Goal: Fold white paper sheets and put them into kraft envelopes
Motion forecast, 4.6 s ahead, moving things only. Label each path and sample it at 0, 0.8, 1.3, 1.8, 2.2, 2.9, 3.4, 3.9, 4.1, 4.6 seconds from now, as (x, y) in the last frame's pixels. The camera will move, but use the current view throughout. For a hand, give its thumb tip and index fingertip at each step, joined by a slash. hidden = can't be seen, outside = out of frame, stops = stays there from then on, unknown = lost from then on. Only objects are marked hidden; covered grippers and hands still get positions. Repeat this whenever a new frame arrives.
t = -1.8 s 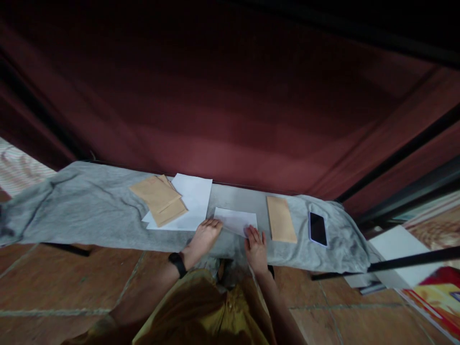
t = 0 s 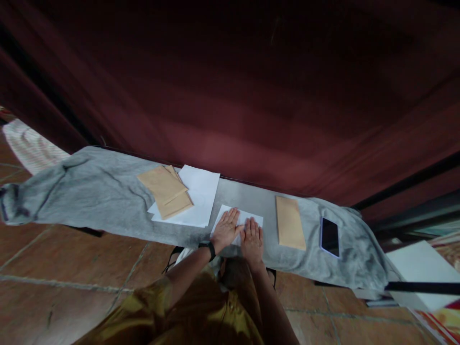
left hand: (241, 226)/(239, 213) (233, 227)/(235, 212) (239, 233)/(244, 221) (239, 232)/(242, 220) (234, 229)/(232, 215) (245, 224)/(243, 211) (232, 221)/(230, 209) (229, 223)/(226, 210) (227, 226)/(224, 214) (239, 218)/(244, 211)
right hand: (244, 233)/(247, 220) (241, 225)/(243, 214) (244, 228)/(244, 216) (246, 232)/(252, 220) (251, 237)/(258, 225) (252, 238)/(260, 226) (246, 230)/(252, 219) (244, 231)/(250, 220) (250, 238)/(258, 226) (260, 245)/(262, 232)

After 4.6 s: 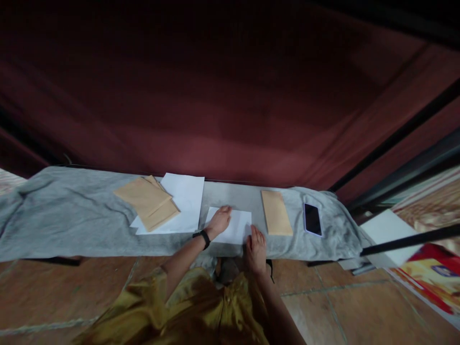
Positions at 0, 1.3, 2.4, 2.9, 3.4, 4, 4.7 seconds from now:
folded white paper sheet: (230, 225) (253, 212) (228, 233) (229, 224) (229, 222) stops
left hand: (228, 217)/(233, 210) (236, 204)/(232, 205) (207, 247)/(219, 243) (213, 233)/(213, 238) (213, 224)/(213, 227) (214, 220)/(213, 222) (211, 222)/(213, 221)

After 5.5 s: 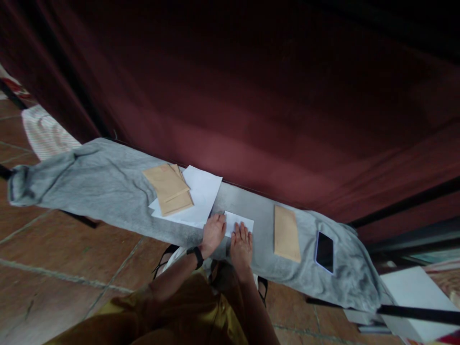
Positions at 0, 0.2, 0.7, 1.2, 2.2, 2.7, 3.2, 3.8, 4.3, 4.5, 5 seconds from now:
left hand: (225, 225)/(226, 221) (238, 237)/(240, 227) (235, 237)/(232, 223) (231, 232)/(227, 219) (233, 230)/(233, 216) (232, 230)/(235, 217) (236, 232)/(234, 218) (235, 231)/(234, 217) (230, 230)/(228, 216) (229, 230)/(228, 216) (231, 233)/(234, 221)
right hand: (236, 238)/(236, 225) (236, 241)/(236, 226) (240, 238)/(241, 226) (249, 239)/(253, 228) (244, 234)/(248, 223) (237, 231)/(239, 220) (244, 235)/(250, 224) (248, 236)/(253, 225) (252, 236)/(256, 227) (247, 234)/(250, 223) (236, 233)/(239, 222)

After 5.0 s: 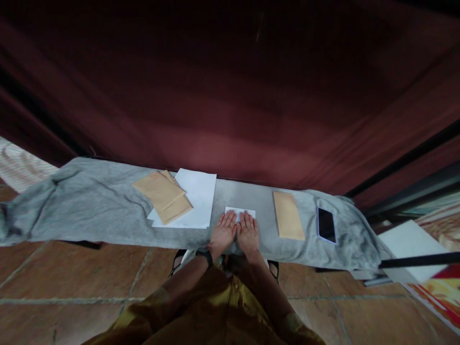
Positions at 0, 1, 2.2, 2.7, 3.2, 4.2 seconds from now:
kraft envelope: (158, 190) (158, 190) (167, 195) (208, 216) (213, 229) (211, 231)
left hand: (235, 227)/(236, 215) (241, 226)/(241, 213) (183, 211)/(186, 209) (225, 246)/(230, 238) (219, 250)/(232, 219) (221, 243)/(223, 216)
right hand: (240, 226)/(241, 215) (249, 228)/(253, 216) (249, 228)/(252, 217) (228, 227)/(221, 226) (239, 237)/(232, 229) (252, 223)/(256, 220)

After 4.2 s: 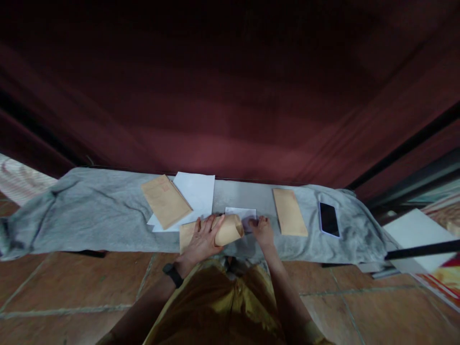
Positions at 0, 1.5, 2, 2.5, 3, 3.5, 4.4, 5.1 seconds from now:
folded white paper sheet: (241, 218) (250, 226) (246, 222) hidden hidden hidden hidden hidden
kraft envelope: (211, 233) (206, 236) (218, 232) (221, 231) (234, 213) (237, 210) (233, 212) (232, 212)
left hand: (222, 245)/(222, 217) (218, 247)/(218, 217) (229, 247)/(230, 216) (229, 247)/(233, 217) (234, 232)/(231, 209) (244, 232)/(240, 228) (228, 231)/(231, 230) (238, 227)/(241, 216)
right hand: (252, 222)/(256, 219) (262, 223)/(262, 226) (244, 227)/(240, 231) (248, 228)/(249, 223) (255, 224)/(252, 224) (252, 228)/(250, 226) (244, 239)/(238, 236) (236, 247)/(233, 233)

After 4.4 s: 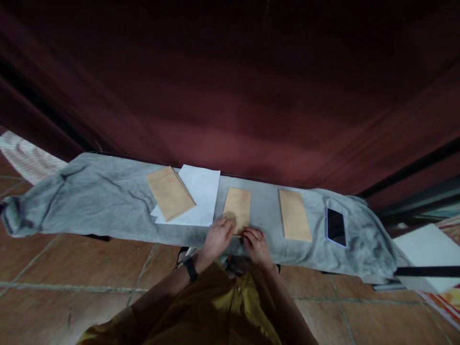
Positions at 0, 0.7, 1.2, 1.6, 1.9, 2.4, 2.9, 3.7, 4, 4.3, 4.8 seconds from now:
kraft envelope: (236, 211) (236, 211) (235, 212) (235, 213) (236, 212) (236, 212) (236, 213) (255, 200) (245, 208) (237, 210) (236, 210)
left hand: (230, 229)/(233, 228) (240, 226)/(245, 215) (246, 202)/(249, 193) (246, 208)/(252, 200) (246, 217)/(252, 209) (245, 230)/(250, 219) (226, 233)/(227, 219) (241, 216)/(240, 207) (239, 227)/(236, 213) (225, 225)/(230, 214) (247, 202)/(247, 193)
right hand: (246, 239)/(240, 235) (237, 246)/(235, 232) (236, 245)/(235, 230) (237, 245)/(235, 229) (236, 245)/(235, 230) (236, 246)/(235, 234) (237, 245)/(236, 230) (257, 222)/(250, 216) (244, 227)/(237, 234) (244, 238)/(241, 231) (240, 243)/(241, 227)

